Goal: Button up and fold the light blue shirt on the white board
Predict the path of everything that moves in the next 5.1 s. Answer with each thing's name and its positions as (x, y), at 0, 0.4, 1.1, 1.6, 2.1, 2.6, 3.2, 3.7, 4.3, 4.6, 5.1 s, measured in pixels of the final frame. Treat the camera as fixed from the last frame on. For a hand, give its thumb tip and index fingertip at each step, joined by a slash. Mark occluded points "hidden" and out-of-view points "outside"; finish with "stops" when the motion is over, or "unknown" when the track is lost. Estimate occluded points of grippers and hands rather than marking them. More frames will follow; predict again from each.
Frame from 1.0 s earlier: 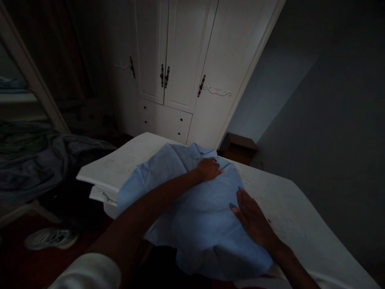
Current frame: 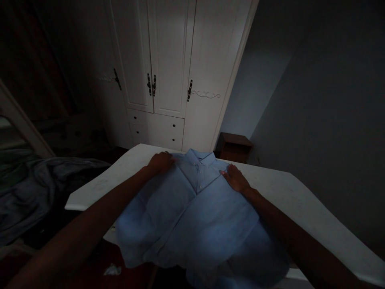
light blue shirt: (196, 221) (196, 221) (199, 214) (198, 211) (200, 211) (200, 210) (201, 210) (203, 215) (199, 219) stops
left hand: (177, 160)/(174, 160) (185, 160)/(183, 156) (190, 156)/(187, 153) (188, 156)/(185, 152) (189, 155)/(182, 150) (189, 154)/(182, 150) (183, 146)/(182, 148) (175, 161)/(174, 163) (173, 174)/(171, 165) (175, 171)/(173, 163) (175, 170)/(168, 165)
right hand: (222, 172)/(228, 167) (222, 172)/(228, 168) (217, 165)/(215, 161) (216, 162)/(217, 161) (215, 165)/(218, 160) (214, 165)/(212, 155) (211, 167)/(208, 157) (210, 166)/(208, 157) (224, 173)/(228, 166) (225, 170)/(229, 163) (224, 170)/(231, 162)

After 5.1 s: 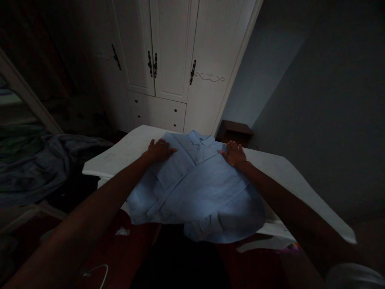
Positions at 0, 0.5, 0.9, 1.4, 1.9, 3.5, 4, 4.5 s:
light blue shirt: (195, 186) (195, 186) (195, 186) (193, 190) (197, 195) (192, 202) (195, 211) (202, 225)
left hand: (175, 148)/(169, 144) (157, 196)/(161, 189) (141, 214)/(133, 204) (143, 217)/(134, 208) (137, 233)/(135, 233) (120, 254)/(123, 240) (103, 245)/(110, 235) unknown
right hand: (221, 150)/(229, 144) (239, 216)/(228, 204) (261, 249)/(257, 239) (255, 246)/(256, 231) (234, 254)/(233, 258) (239, 287)/(234, 282) (262, 279)/(267, 284) outside/(259, 288)

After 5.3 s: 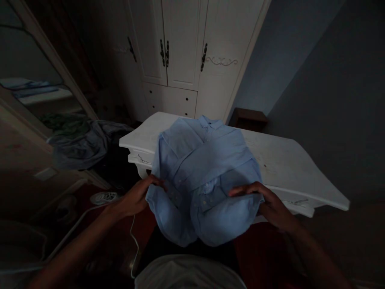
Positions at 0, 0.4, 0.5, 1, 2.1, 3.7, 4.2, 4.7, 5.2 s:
light blue shirt: (203, 177) (201, 174) (201, 174) (200, 163) (203, 155) (204, 148) stops
left hand: (156, 191)/(161, 190) (149, 197)/(172, 186) (146, 197)/(172, 185) (161, 182)/(165, 186) (160, 153)/(164, 158) (176, 116)/(173, 118) (191, 119)/(191, 116) (192, 110)/(193, 109) (202, 113)/(202, 115)
right hand: (249, 200)/(245, 198) (240, 203)/(225, 189) (245, 209)/(225, 192) (239, 194)/(226, 193) (249, 167)/(240, 166) (242, 129)/(245, 132) (231, 125)/(231, 122) (228, 120)/(224, 119) (221, 118)/(221, 120)

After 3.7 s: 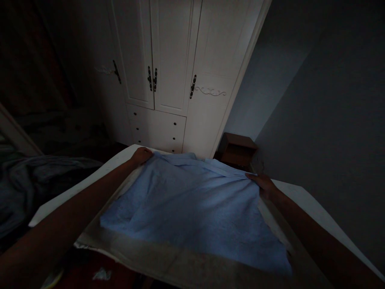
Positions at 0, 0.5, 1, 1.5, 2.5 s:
left hand: (156, 155)/(152, 157) (177, 160)/(177, 154) (178, 148)/(180, 145) (191, 153)/(191, 152) (157, 155)/(155, 159)
right hand: (243, 174)/(246, 178) (229, 170)/(228, 163) (224, 162)/(219, 158) (215, 159)/(214, 158) (214, 190)/(212, 179)

